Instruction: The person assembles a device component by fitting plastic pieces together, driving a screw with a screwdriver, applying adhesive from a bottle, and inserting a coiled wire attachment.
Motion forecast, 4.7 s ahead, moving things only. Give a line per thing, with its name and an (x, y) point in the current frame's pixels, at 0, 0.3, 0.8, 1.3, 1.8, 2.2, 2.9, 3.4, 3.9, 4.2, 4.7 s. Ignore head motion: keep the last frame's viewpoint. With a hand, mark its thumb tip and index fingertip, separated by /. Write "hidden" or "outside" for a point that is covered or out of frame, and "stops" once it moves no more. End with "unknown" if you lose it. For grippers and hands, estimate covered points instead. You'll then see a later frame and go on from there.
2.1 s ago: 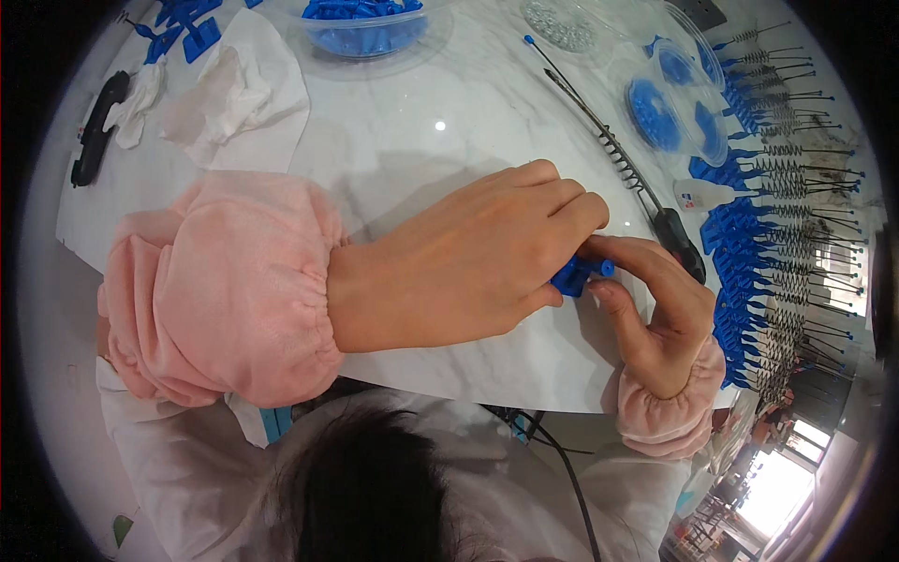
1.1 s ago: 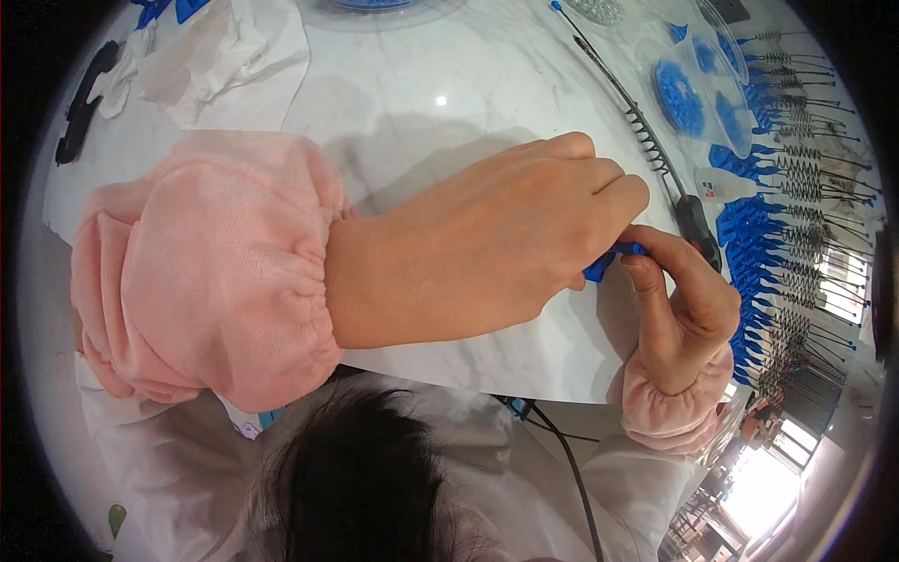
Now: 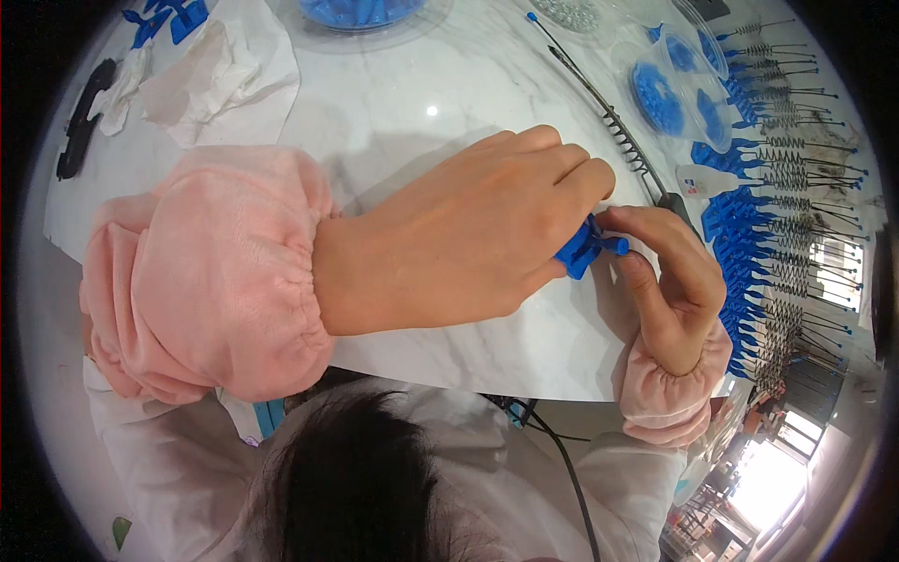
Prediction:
left hand: (544, 276)/(598, 203) (551, 276)/(581, 216) stops

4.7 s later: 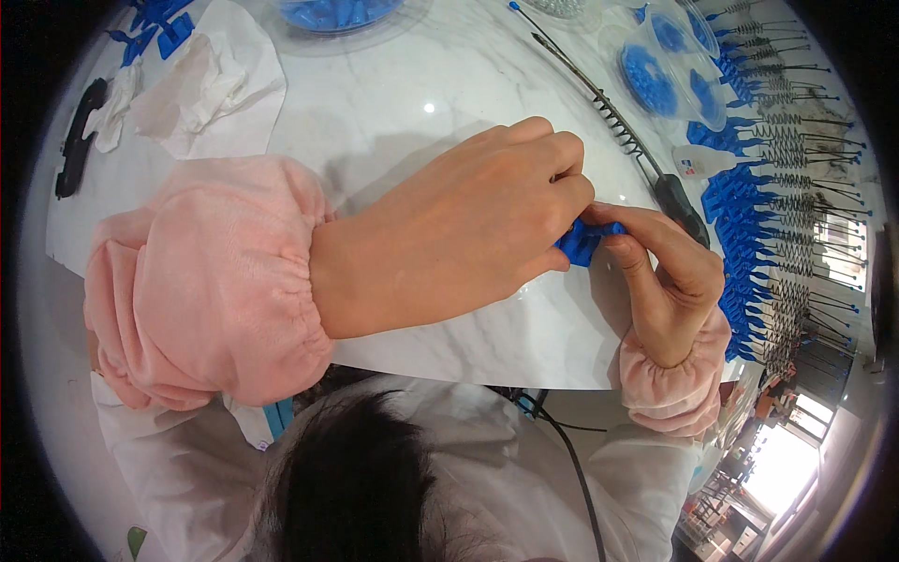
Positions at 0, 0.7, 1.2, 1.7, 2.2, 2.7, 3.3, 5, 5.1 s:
blue plastic square base with swivel post: (582, 240) (579, 238) (578, 229) (579, 229) (579, 235) (577, 235) (598, 204) stops
left hand: (543, 261)/(576, 210) (544, 262)/(573, 208) (552, 260)/(595, 186) (548, 261)/(587, 190) (545, 256)/(586, 199) (543, 256)/(584, 199) (514, 250)/(572, 164) (511, 181)/(531, 153) (513, 187)/(527, 164)

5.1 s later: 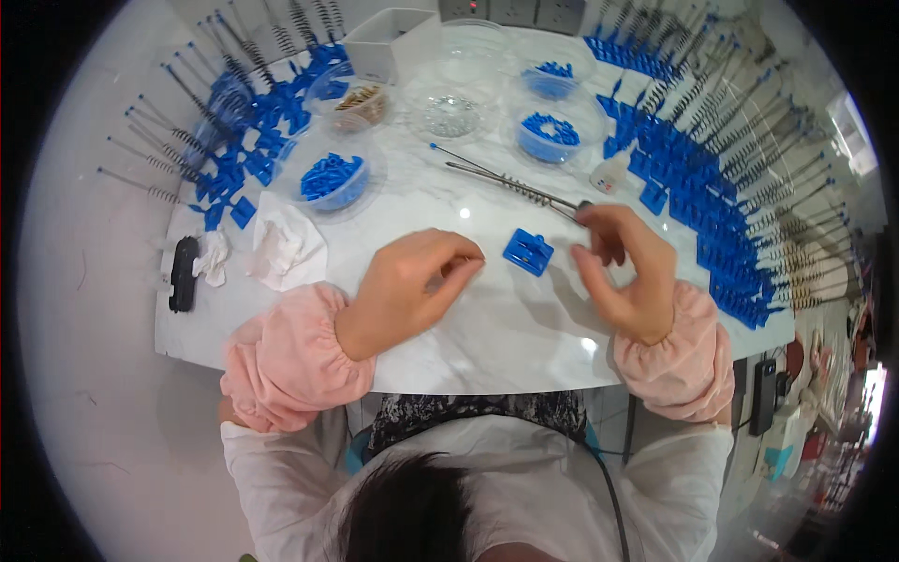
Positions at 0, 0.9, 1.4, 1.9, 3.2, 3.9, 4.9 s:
black coiled wire antenna with blue tip: (527, 191) (527, 191) (527, 191) (527, 191) (511, 202) (515, 181) (663, 220)
left hand: (471, 266)/(473, 249) (480, 290)/(477, 279) (462, 294)/(481, 260) (439, 320)/(456, 291) (469, 172)/(472, 175) (417, 170)/(435, 144) (325, 159)/(326, 153)
right hand: (568, 268)/(582, 220) (581, 305)/(582, 297) (573, 282)/(584, 242) (544, 258)/(543, 238) (664, 292)/(679, 266) (632, 249)/(638, 216) (653, 230)/(656, 196)

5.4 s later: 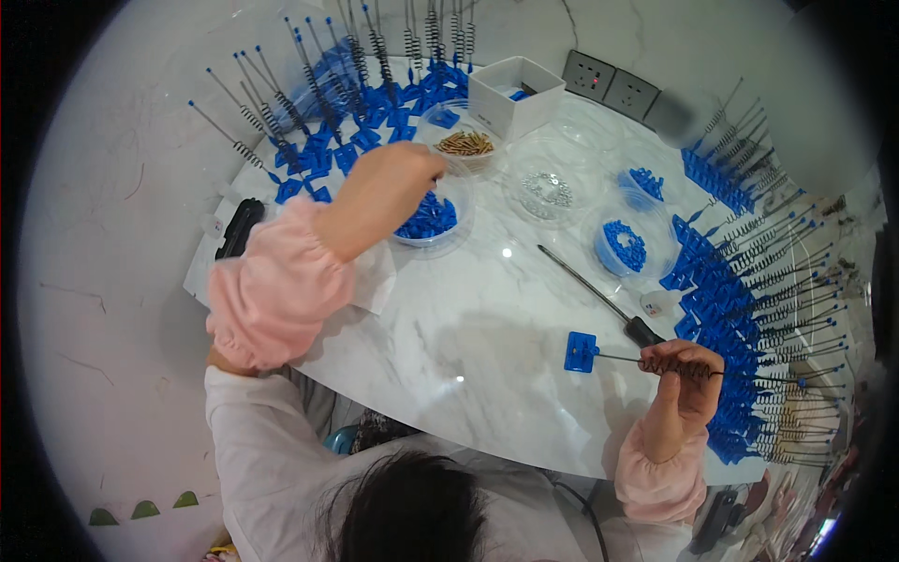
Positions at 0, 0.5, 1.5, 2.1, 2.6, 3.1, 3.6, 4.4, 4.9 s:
blue plastic square base with swivel post: (580, 353) (580, 353) (580, 353) (580, 353) (580, 353) (577, 350) (543, 358) (544, 362) (541, 349)
black coiled wire antenna with blue tip: (677, 367) (680, 414) (674, 414) (623, 383) (633, 358) (616, 352) (594, 343) stops
small blue plastic cone sleeve: hidden (581, 369) (571, 367) (573, 389) (605, 393) hidden hidden (611, 373) (611, 373)
small white glue bottle: (657, 302) (657, 302) (657, 302) (657, 302) (657, 302) (657, 302) (657, 302) (664, 297) (618, 342)
left hand: (426, 191)/(432, 183) (554, 372)/(572, 357) (550, 374)/(565, 357) (554, 403)/(566, 376) (559, 413)/(565, 382) (576, 365)/(586, 345) (535, 370)/(546, 355) (523, 372)/(539, 356) (531, 360)/(541, 346)
right hand: (666, 373)/(682, 350) (663, 419)/(691, 403) (657, 422)/(685, 406) (601, 404)/(618, 358) (613, 393)/(633, 325) (622, 380)/(621, 340) (603, 374)/(606, 347) (660, 307)/(676, 286) (607, 360)/(621, 316)

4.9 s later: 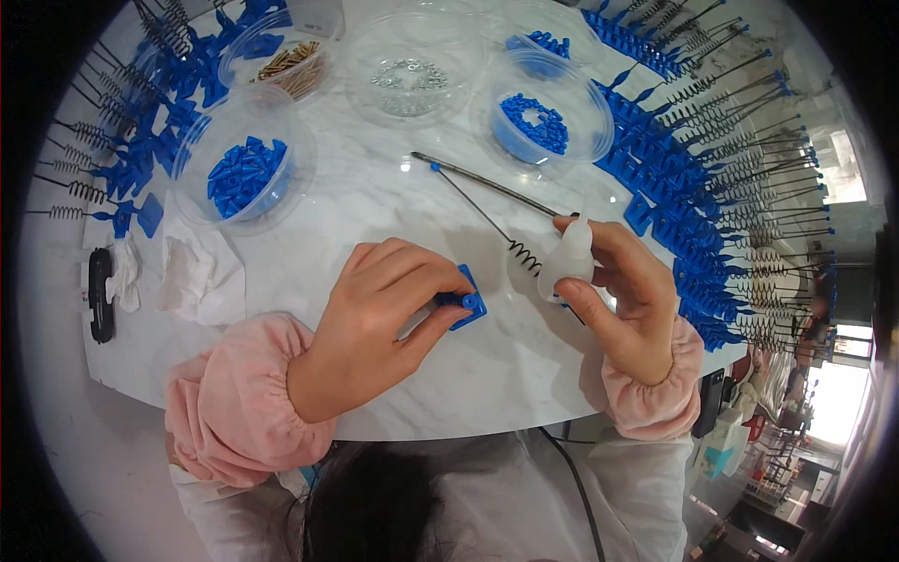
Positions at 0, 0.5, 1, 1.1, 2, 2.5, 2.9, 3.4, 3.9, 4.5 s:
blue plastic square base with swivel post: (462, 298) (459, 287) (457, 291) (458, 289) (452, 281) (453, 277) (451, 280) (454, 280) (458, 284) (458, 295)
small white glue bottle: (567, 263) (548, 286) (546, 280) (547, 278) (585, 260) (582, 239) (572, 221) (574, 201) stops
left hand: (454, 312)/(460, 293) (449, 304)/(459, 281) (450, 303)/(460, 281) (450, 303)/(461, 280) (448, 284)/(454, 262) (451, 282)/(455, 262) (455, 285)/(456, 263) (454, 281)/(457, 261) (457, 285)/(462, 266) (448, 288)/(471, 269)
right hand: (557, 288)/(562, 224) (549, 318)/(544, 253) (544, 302)/(546, 253) (546, 297)/(546, 253) (588, 281)/(594, 238) (594, 263)/(599, 203) (595, 219)/(575, 178) (602, 184)/(565, 157) (594, 188)/(561, 153) (613, 195)/(575, 148)

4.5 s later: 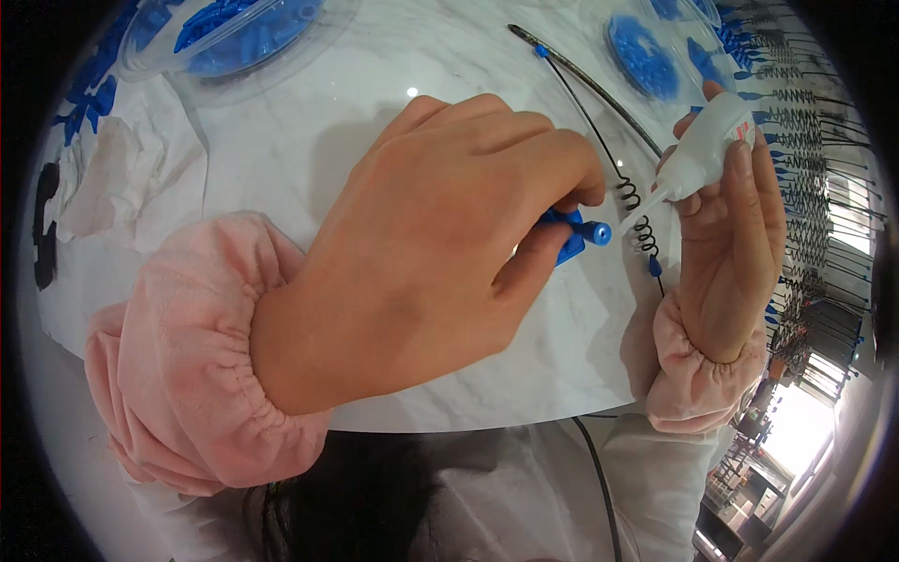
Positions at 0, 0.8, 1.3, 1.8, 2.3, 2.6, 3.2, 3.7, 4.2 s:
blue plastic square base with swivel post: (569, 235) (564, 231) (563, 228) (554, 229) (551, 243) (546, 241) (543, 235) (545, 237) (554, 234)
black coiled wire antenna with blue tip: (638, 218) (638, 218) (638, 218) (638, 218) (638, 218) (638, 218) (638, 218) (647, 241) (815, 361)
small blue plastic cone sleeve: (655, 267) (655, 267) (655, 267) (655, 267) (655, 267) (655, 267) (655, 267) (685, 286) (723, 312)
small white glue bottle: (704, 148) (738, 163) (743, 162) (763, 185) (709, 201) (686, 195) stops
left hand: (530, 220)/(580, 199) (516, 177)/(590, 159) (517, 174)/(590, 158) (511, 225)/(570, 192) (526, 235)/(549, 214) (522, 233)/(547, 216) (527, 232)/(548, 204) (539, 234)/(547, 213) (548, 232)/(555, 210)
right hand: (754, 167)/(708, 96) (782, 174)/(756, 102) (788, 173)/(768, 106) (769, 212)/(745, 153) (663, 215)/(696, 169) (648, 208)/(682, 169) (669, 254)/(694, 236) (641, 267)/(648, 228) (728, 316)/(779, 261)

